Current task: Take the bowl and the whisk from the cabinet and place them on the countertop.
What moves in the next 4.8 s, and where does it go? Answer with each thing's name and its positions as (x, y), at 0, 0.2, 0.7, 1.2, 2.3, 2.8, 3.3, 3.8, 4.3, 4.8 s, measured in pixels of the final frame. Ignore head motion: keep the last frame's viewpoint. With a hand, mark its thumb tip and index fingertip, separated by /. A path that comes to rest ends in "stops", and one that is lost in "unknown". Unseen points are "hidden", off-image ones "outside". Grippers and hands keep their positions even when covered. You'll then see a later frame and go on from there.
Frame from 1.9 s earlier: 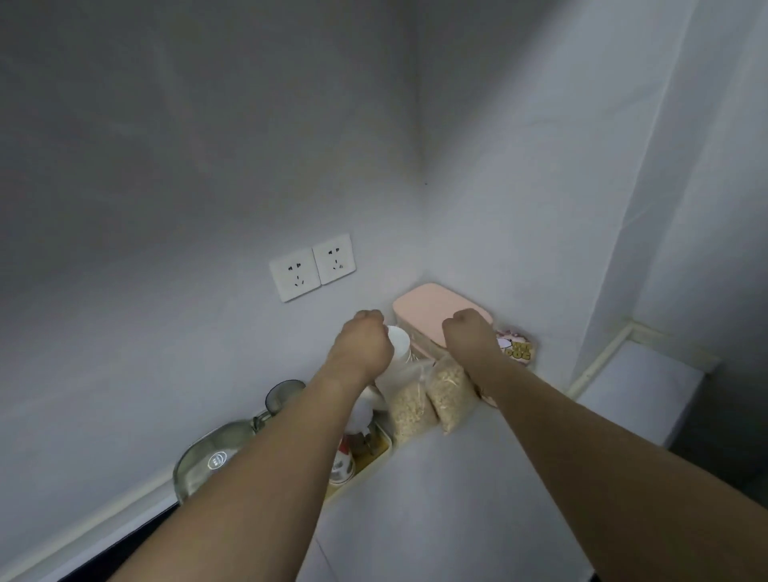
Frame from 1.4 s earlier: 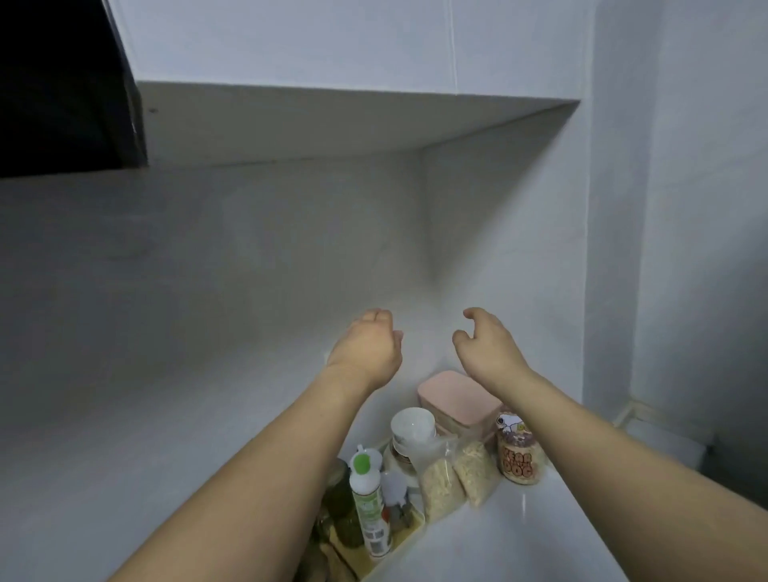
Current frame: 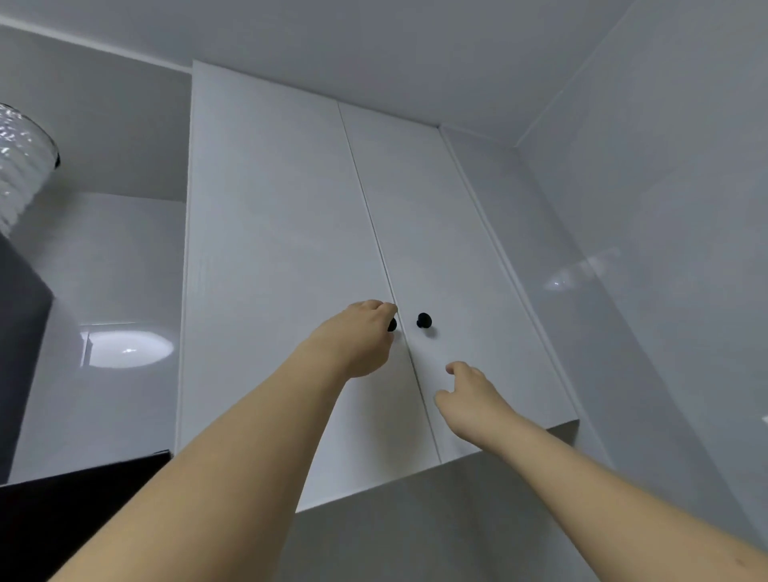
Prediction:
white cabinet door with black knob: (282, 270) (286, 271) (285, 268) (295, 267) (265, 158) (147, 88) (148, 94) (124, 316) stops
white cabinet door with black knob: (456, 276) (456, 276) (456, 276) (456, 276) (456, 276) (456, 276) (456, 276) (456, 276) (456, 276) (440, 260)
left hand: (389, 327)/(389, 315) (392, 326)/(401, 313) (376, 316)/(390, 322) (398, 302)/(390, 313) (375, 181)/(357, 125) (160, 108)/(132, 69) (66, 103)/(77, 12) (369, 290)/(324, 225) (393, 375)/(365, 337) (419, 426)/(434, 432)
right hand: (444, 388)/(447, 358) (444, 396)/(443, 368) (434, 389)/(424, 376) (438, 377)/(435, 395) (393, 320)/(383, 335) (36, 298)/(51, 358) (130, 325)/(249, 434) (520, 314)/(451, 284) (497, 339)/(439, 316) (450, 357)/(399, 344)

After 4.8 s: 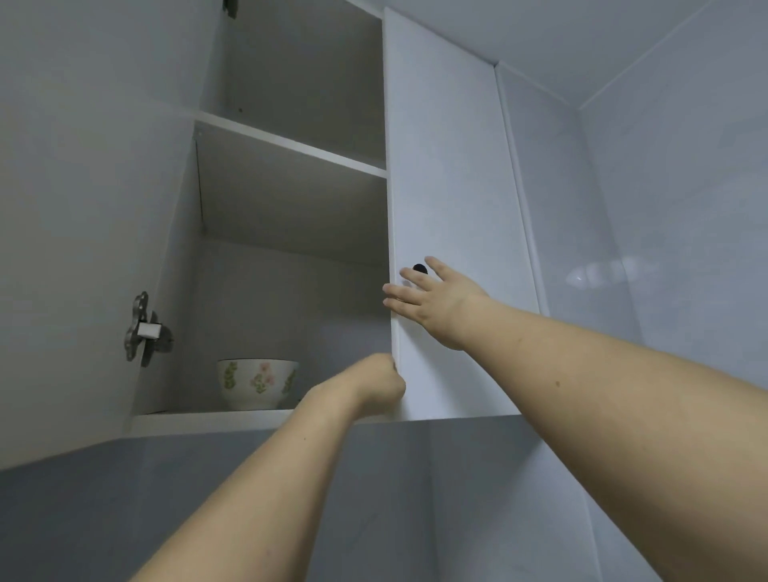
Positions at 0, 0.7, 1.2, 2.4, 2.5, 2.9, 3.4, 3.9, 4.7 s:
white cabinet door with black knob: (456, 216) (502, 168) (577, 147) (617, 192) (626, 186) (484, 255) stops
left hand: (384, 381)/(398, 391) (503, 337)/(487, 353) (685, 322)/(618, 319) outside/(637, 294) outside/(643, 294) (685, 311)/(590, 275) (463, 285)/(410, 244) (319, 303)/(273, 259) (264, 352)/(221, 362)
right hand: (436, 318)/(385, 293) (545, 281)/(473, 261) (738, 226)/(616, 229) unknown

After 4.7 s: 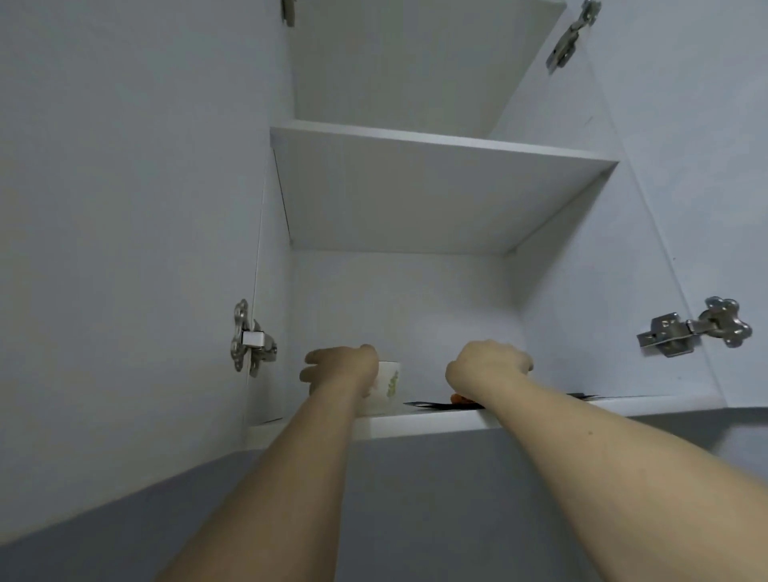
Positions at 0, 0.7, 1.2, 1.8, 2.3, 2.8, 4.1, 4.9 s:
white floral bowl: (377, 384) (375, 390) (376, 388) (377, 385) (427, 338) hidden hidden hidden
wire whisk with orange handle: (461, 398) hidden hidden (469, 346) (498, 276) (554, 396) hidden hidden
left hand: (362, 353)/(321, 366) (359, 367)/(370, 382) unknown
right hand: (470, 371)/(476, 368) (472, 389)/(474, 390) unknown

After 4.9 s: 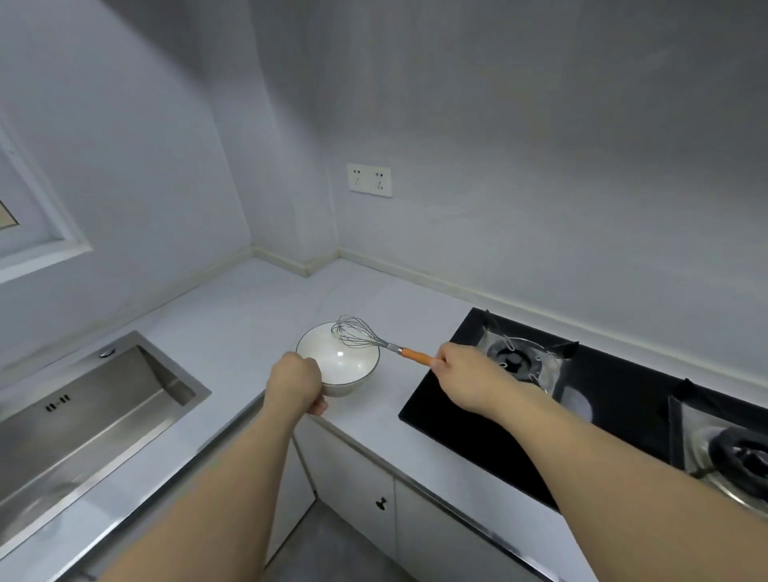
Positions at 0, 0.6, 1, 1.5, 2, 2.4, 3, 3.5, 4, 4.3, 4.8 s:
white floral bowl: (338, 356) (285, 269) (255, 266) (244, 270) (240, 268) (239, 265) (238, 264) (237, 264) (237, 264) (237, 264) hidden
wire whisk with orange handle: (386, 344) (298, 262) (263, 256) (251, 253) (246, 254) (245, 255) (245, 259) (248, 261) (248, 261) (248, 261) hidden
left hand: (302, 368)/(310, 374) (255, 271)/(262, 276) (230, 266)/(235, 270) (224, 272)/(228, 276) (224, 270)/(227, 276) (222, 266)/(221, 272) unknown
right hand: (436, 356)/(441, 371) (324, 262)/(330, 274) (281, 254)/(288, 264) (264, 253)/(267, 254) (262, 255)/(271, 257) (263, 257)/(266, 263) (262, 259)/(265, 264) (282, 246)/(291, 257) (357, 241)/(356, 244) (421, 257)/(421, 261) (722, 422)/(736, 433)

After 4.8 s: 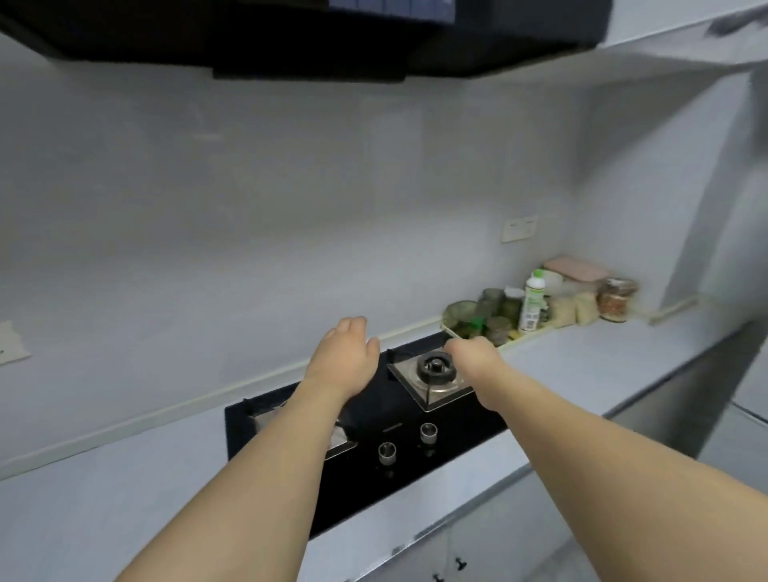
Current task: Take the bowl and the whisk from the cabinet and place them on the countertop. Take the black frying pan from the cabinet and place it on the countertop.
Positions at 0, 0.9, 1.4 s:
left hand: (371, 334)/(362, 316) (689, 201)/(671, 185) (754, 126)/(736, 113)
right hand: (449, 346)/(454, 348) outside outside

